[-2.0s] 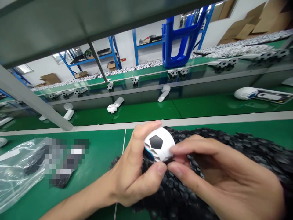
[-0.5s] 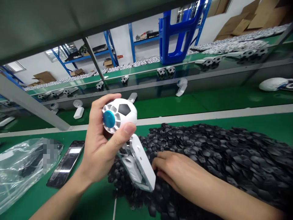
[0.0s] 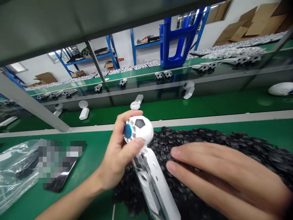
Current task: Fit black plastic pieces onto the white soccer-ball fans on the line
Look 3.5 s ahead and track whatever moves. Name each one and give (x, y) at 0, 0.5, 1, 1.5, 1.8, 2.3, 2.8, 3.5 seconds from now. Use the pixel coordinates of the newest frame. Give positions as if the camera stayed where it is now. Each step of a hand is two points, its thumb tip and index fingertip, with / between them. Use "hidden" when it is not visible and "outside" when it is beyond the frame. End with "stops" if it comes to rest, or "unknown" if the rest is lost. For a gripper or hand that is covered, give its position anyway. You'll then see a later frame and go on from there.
white soccer-ball fan: (146, 156) (160, 164) (164, 173) (167, 177) (169, 175) (136, 105) (259, 91) (259, 91)
white soccer-ball fan: (84, 111) (84, 111) (84, 111) (84, 111) (84, 111) (84, 111) (113, 107) (119, 102)
left hand: (144, 135)/(139, 113) (159, 160)/(158, 126) (170, 167)/(172, 136) (183, 189)/(179, 143) (179, 178)/(175, 140) (146, 112)/(143, 104) (125, 104)/(123, 99) (126, 105)/(127, 107)
right hand: (182, 170)/(163, 166) (174, 163)/(167, 166) (152, 177)/(150, 134) (163, 170)/(159, 158) (159, 167)/(152, 149) (166, 170)/(156, 158) unknown

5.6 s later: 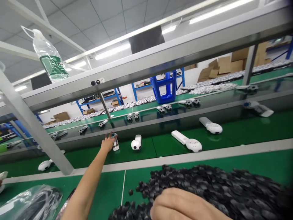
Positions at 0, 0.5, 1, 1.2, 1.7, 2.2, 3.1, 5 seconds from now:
white soccer-ball fan: (114, 142) (122, 147) (138, 156) (139, 161) (157, 165) (161, 169) (129, 146) (130, 163)
black pentagon piece: hidden hidden hidden (153, 178) (155, 187) (147, 177) (133, 161) hidden
left hand: (118, 143)/(117, 138) (122, 147)/(121, 145) (141, 158)/(145, 158) (143, 170)/(148, 160) (153, 183)/(155, 163) (154, 187)/(157, 167) (145, 170)/(143, 163) (150, 197)/(152, 169)

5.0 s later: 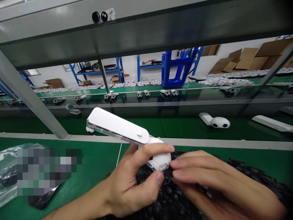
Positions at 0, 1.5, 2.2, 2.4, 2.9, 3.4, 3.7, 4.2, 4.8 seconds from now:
white soccer-ball fan: (137, 137) (140, 144) (132, 132) (135, 133) (144, 142) (147, 148) (148, 148) (148, 153) (138, 141)
black pentagon piece: hidden hidden hidden hidden hidden (167, 166) (168, 165) (150, 145) (131, 124)
left hand: (162, 178)/(177, 149) (180, 191)/(177, 171) (147, 132)/(141, 120) (144, 128)/(141, 123) (158, 153)/(150, 130) (160, 162)/(158, 136) (168, 177)/(159, 137) (183, 189)/(163, 143) (149, 138)/(143, 135)
right hand: (179, 180)/(172, 182) (156, 172)/(153, 142) (150, 188)/(144, 191) (152, 186)/(146, 182) unknown

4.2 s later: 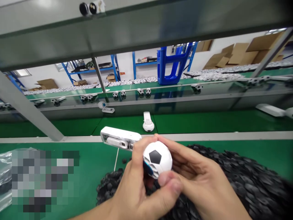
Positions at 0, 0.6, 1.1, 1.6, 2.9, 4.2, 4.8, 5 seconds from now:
white soccer-ball fan: hidden (138, 144) (134, 146) hidden (145, 163) (178, 182) hidden (167, 148)
black pentagon piece: (146, 143) (126, 122) (123, 124) (153, 147) (131, 122) hidden hidden hidden
black pentagon piece: hidden hidden (158, 164) (165, 165) (143, 133) (166, 150) (168, 155) (139, 129)
left hand: (180, 186)/(160, 141) (144, 136)/(139, 133) (137, 129)/(131, 124) (165, 159)/(159, 146) (152, 140)/(141, 126) (167, 157)/(161, 137) (174, 172)/(159, 139) (157, 135)/(139, 117)
right hand: (154, 168)/(155, 138) (156, 192)/(148, 194) (159, 160)/(157, 164) (163, 163)/(166, 152) (155, 195)/(149, 202) (154, 179)/(153, 134) (155, 169)/(150, 137) (155, 151)/(155, 121)

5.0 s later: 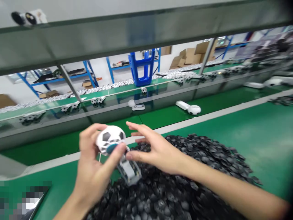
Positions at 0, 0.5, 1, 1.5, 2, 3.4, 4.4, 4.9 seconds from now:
white soccer-ball fan: (118, 152) (111, 127) stops
white soccer-ball fan: (136, 106) (143, 103) (139, 116) (124, 163) (101, 132) (122, 140) (116, 137) (93, 121)
black pentagon piece: hidden hidden hidden hidden hidden (125, 160) (125, 158) (104, 139)
left hand: (123, 139)/(106, 124) (116, 132)/(112, 125) (118, 142)/(122, 139) (123, 169)/(120, 158) (95, 139)/(109, 141) (128, 160)/(127, 146) (134, 162)/(128, 148) (119, 150)/(97, 123)
right hand: (127, 153)/(126, 124) (146, 109)/(147, 104) unknown

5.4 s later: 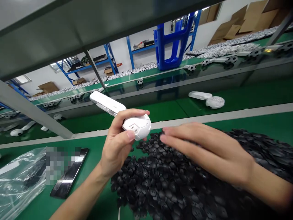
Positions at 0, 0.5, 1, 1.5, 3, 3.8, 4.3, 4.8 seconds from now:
white soccer-ball fan: (124, 115) (134, 119) (143, 123) (142, 130) (148, 129) (152, 134) (154, 141) (131, 121)
black pentagon piece: hidden (161, 147) (165, 149) hidden (144, 125) (154, 136) (148, 146) hidden
black pentagon piece: hidden hidden hidden hidden (171, 133) (168, 151) (163, 163) (124, 112)
left hand: (142, 130)/(145, 115) (157, 145)/(165, 122) (167, 153)/(178, 133) (181, 166)/(179, 151) (154, 134)/(147, 117) (164, 153)/(159, 119) (191, 162)/(158, 129) (176, 118)/(144, 96)
right hand: (178, 141)/(159, 138) (168, 146)/(158, 143) (156, 154)/(156, 120) (157, 159)/(152, 129) (187, 152)/(167, 146) (161, 150)/(165, 121) (156, 161)/(151, 126) (156, 172)/(150, 168)

